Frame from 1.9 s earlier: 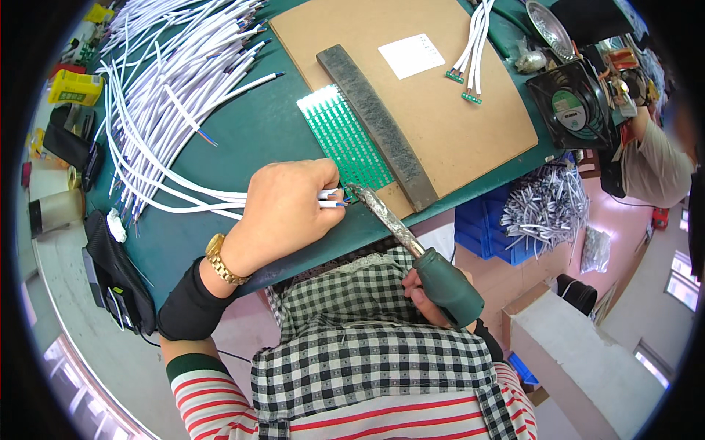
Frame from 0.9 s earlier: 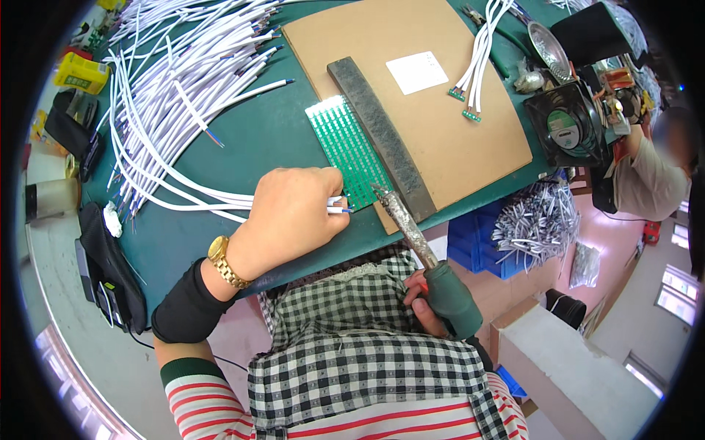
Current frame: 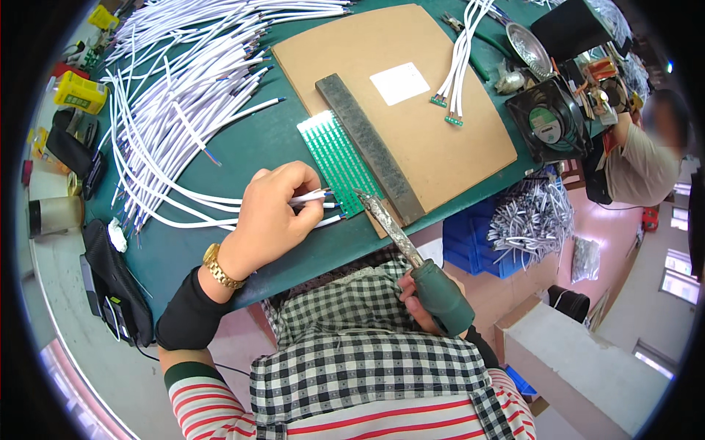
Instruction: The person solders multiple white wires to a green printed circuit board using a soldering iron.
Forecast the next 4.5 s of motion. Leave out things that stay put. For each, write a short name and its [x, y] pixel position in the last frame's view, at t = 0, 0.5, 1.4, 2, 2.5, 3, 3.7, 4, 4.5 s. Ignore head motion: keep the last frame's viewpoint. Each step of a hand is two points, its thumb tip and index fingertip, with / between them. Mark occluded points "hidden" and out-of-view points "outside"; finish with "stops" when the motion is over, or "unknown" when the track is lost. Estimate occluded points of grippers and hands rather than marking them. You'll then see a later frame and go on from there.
green-handled soldering iron: [426, 273] [428, 269] [430, 268] [422, 270] [418, 269] [418, 266] [413, 267] [422, 270] [423, 268]
left hand: [317, 197]/[312, 194] [283, 168]/[284, 166] [275, 160]/[281, 185] [316, 202]/[313, 195] [319, 203]/[313, 199] stops
right hand: [403, 299]/[407, 277] [405, 295]/[405, 279] [405, 295]/[409, 273] [398, 297]/[403, 275] [398, 296]/[397, 278] [398, 297]/[396, 279] [393, 296]/[393, 286] [400, 292]/[399, 277] [402, 294]/[400, 277]

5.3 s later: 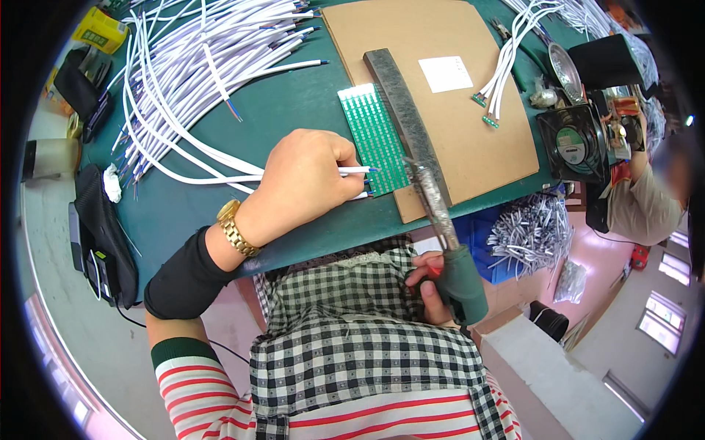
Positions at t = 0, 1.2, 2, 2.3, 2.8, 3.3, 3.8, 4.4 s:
green-handled soldering iron: [456, 260] [452, 260] [446, 252] [444, 252] [442, 251] [440, 254] [432, 249] [438, 254]
left hand: [351, 175]/[341, 171] [350, 174]/[342, 170] [334, 148]/[338, 144] [333, 158]/[325, 160] [338, 161]/[329, 165] [341, 162]/[333, 164] stops
right hand: [427, 283]/[428, 258] [421, 284]/[423, 261] [418, 279]/[422, 253] [415, 278]/[418, 254] [412, 277]/[415, 253] [411, 279]/[412, 256] [409, 276]/[408, 262] [408, 278]/[409, 262]

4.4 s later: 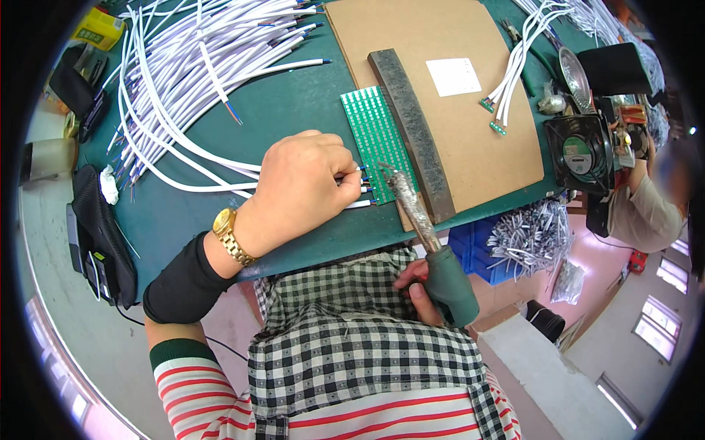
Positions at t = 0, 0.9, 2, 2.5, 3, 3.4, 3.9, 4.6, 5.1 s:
green-handled soldering iron: [441, 261] [436, 259] [466, 250] [470, 253] [470, 256] [473, 254] [498, 248] [530, 228] [539, 225]
white wire: [193, 144] [193, 144] [202, 155] stops
left hand: [348, 171]/[340, 173] [349, 173]/[339, 178] [332, 180]/[325, 174] [271, 66]/[287, 48] outside outside outside unknown
right hand: [410, 284]/[411, 268] [409, 285]/[409, 268] [436, 277]/[446, 254] [436, 280]/[446, 259] [438, 283]/[440, 261] [444, 279]/[443, 260] [468, 270]/[472, 252] [498, 248]/[503, 230] [504, 243]/[510, 221]

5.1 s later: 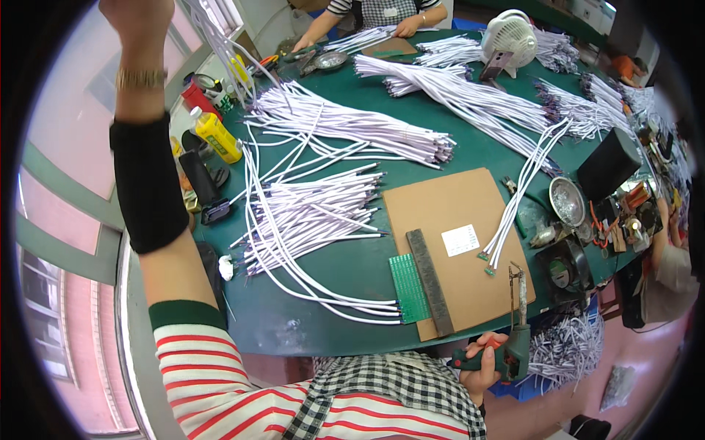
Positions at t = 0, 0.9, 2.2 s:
green-handled soldering iron: [520, 332] [502, 342] [457, 350]
bunch of white wires: [218, 38] [300, 239] [303, 243]
right hand: [490, 348]/[497, 333] [470, 362]/[477, 348] [429, 368]/[432, 354]

